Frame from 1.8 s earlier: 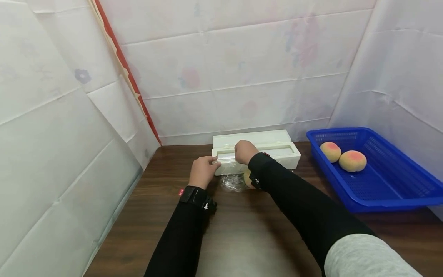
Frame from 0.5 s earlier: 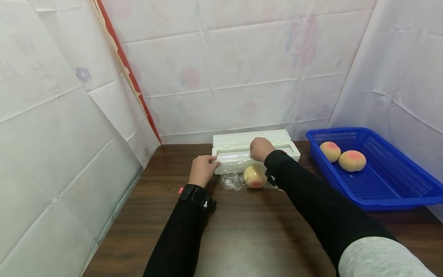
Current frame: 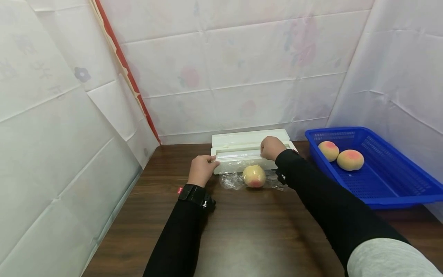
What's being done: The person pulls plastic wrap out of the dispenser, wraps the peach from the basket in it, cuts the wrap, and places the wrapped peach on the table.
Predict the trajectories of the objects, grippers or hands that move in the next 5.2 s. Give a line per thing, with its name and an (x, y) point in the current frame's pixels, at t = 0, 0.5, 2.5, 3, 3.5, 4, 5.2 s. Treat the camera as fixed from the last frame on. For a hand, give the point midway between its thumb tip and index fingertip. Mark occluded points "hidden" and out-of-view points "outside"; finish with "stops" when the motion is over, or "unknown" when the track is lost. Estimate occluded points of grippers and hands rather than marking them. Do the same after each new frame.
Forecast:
yellow-pink peach: (254, 176) (254, 176) (256, 176) (256, 174) (267, 209) (271, 225) (266, 211)
clear plastic wrap sheet: (253, 180) (253, 180) (272, 185) (271, 182) (310, 260) outside outside
right hand: (261, 155) (269, 155) (253, 173) (249, 176) (258, 207) (258, 225) (257, 196)

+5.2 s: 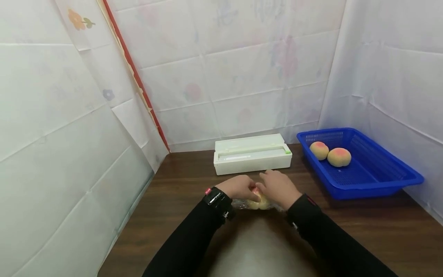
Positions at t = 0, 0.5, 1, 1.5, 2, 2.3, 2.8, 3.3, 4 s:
yellow-pink peach: (259, 199) (258, 203) (259, 206) (259, 206) (263, 206) (261, 204) (249, 176) (252, 156) (255, 163)
clear plastic wrap sheet: (258, 202) (262, 204) (261, 206) (261, 206) (269, 207) (267, 204) (250, 186) (253, 160) (260, 159)
left hand: (251, 199) (254, 203) (246, 208) (246, 213) (260, 207) (259, 203) (241, 173) (248, 154) (251, 161)
right hand: (251, 187) (254, 206) (261, 209) (263, 213) (268, 209) (270, 197) (265, 164) (248, 149) (259, 148)

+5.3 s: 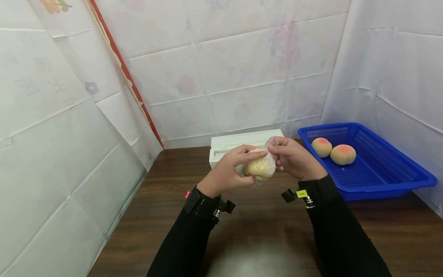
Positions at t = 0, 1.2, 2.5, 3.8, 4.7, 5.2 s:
yellow-pink peach: (260, 164) (247, 155) (255, 147) (251, 155) (255, 166) (252, 164)
clear plastic wrap sheet: (264, 162) (249, 151) (257, 147) (254, 146) (256, 162) (251, 161)
left hand: (254, 166) (241, 152) (242, 148) (244, 149) (252, 165) (250, 162)
right hand: (262, 148) (251, 142) (247, 143) (259, 132) (256, 149) (248, 154)

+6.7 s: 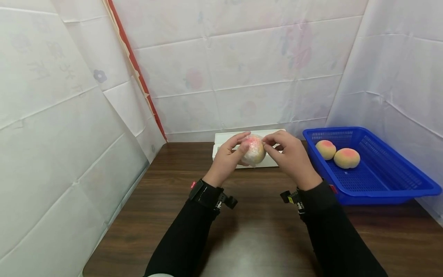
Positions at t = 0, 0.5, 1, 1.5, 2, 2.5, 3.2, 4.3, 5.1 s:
yellow-pink peach: (253, 150) (255, 151) (256, 149) (253, 144) (243, 151) (251, 144) (250, 150) (242, 153) (251, 155)
clear plastic wrap sheet: (253, 151) (256, 151) (256, 149) (253, 145) (243, 151) (251, 144) (250, 151) (242, 153) (251, 155)
left hand: (244, 138) (249, 143) (244, 135) (241, 135) (234, 135) (233, 129) (238, 134) (228, 138) (238, 139)
right hand: (258, 145) (264, 134) (251, 141) (256, 137) (240, 150) (243, 144) (248, 136) (247, 140) (254, 139)

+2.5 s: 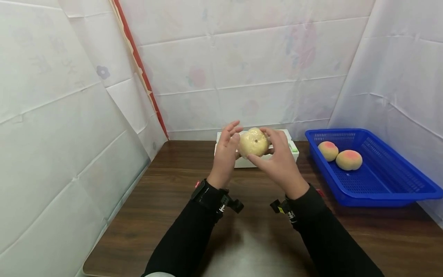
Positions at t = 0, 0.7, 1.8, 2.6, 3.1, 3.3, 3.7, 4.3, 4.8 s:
yellow-pink peach: (253, 144) (253, 148) (245, 152) (255, 154) (252, 152) (250, 147) (250, 148) (256, 148) (257, 149)
clear plastic wrap sheet: (253, 144) (253, 149) (245, 152) (255, 154) (252, 152) (250, 147) (250, 148) (256, 148) (257, 149)
left hand: (236, 128) (241, 133) (231, 137) (241, 138) (242, 134) (236, 130) (241, 135) (249, 141) (249, 149)
right hand: (245, 143) (251, 135) (249, 139) (257, 139) (254, 135) (243, 139) (242, 146) (249, 142) (250, 147)

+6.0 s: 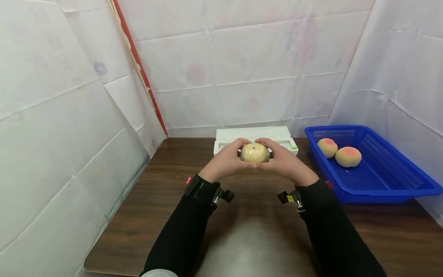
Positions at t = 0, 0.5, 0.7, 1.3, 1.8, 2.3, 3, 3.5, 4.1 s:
yellow-pink peach: (255, 153) (262, 188) (256, 197) (257, 228) (245, 226) (245, 226) (245, 226) (238, 196) (244, 236)
clear plastic wrap sheet: (255, 153) (262, 188) (256, 197) (257, 228) (245, 226) (245, 226) (245, 226) (238, 195) (244, 235)
left hand: (250, 157) (250, 177) (248, 182) (248, 194) (241, 185) (227, 149) (232, 157) (236, 168) (242, 186)
right hand: (248, 155) (249, 174) (248, 179) (247, 192) (253, 176) (257, 151) (250, 159) (241, 167) (248, 186)

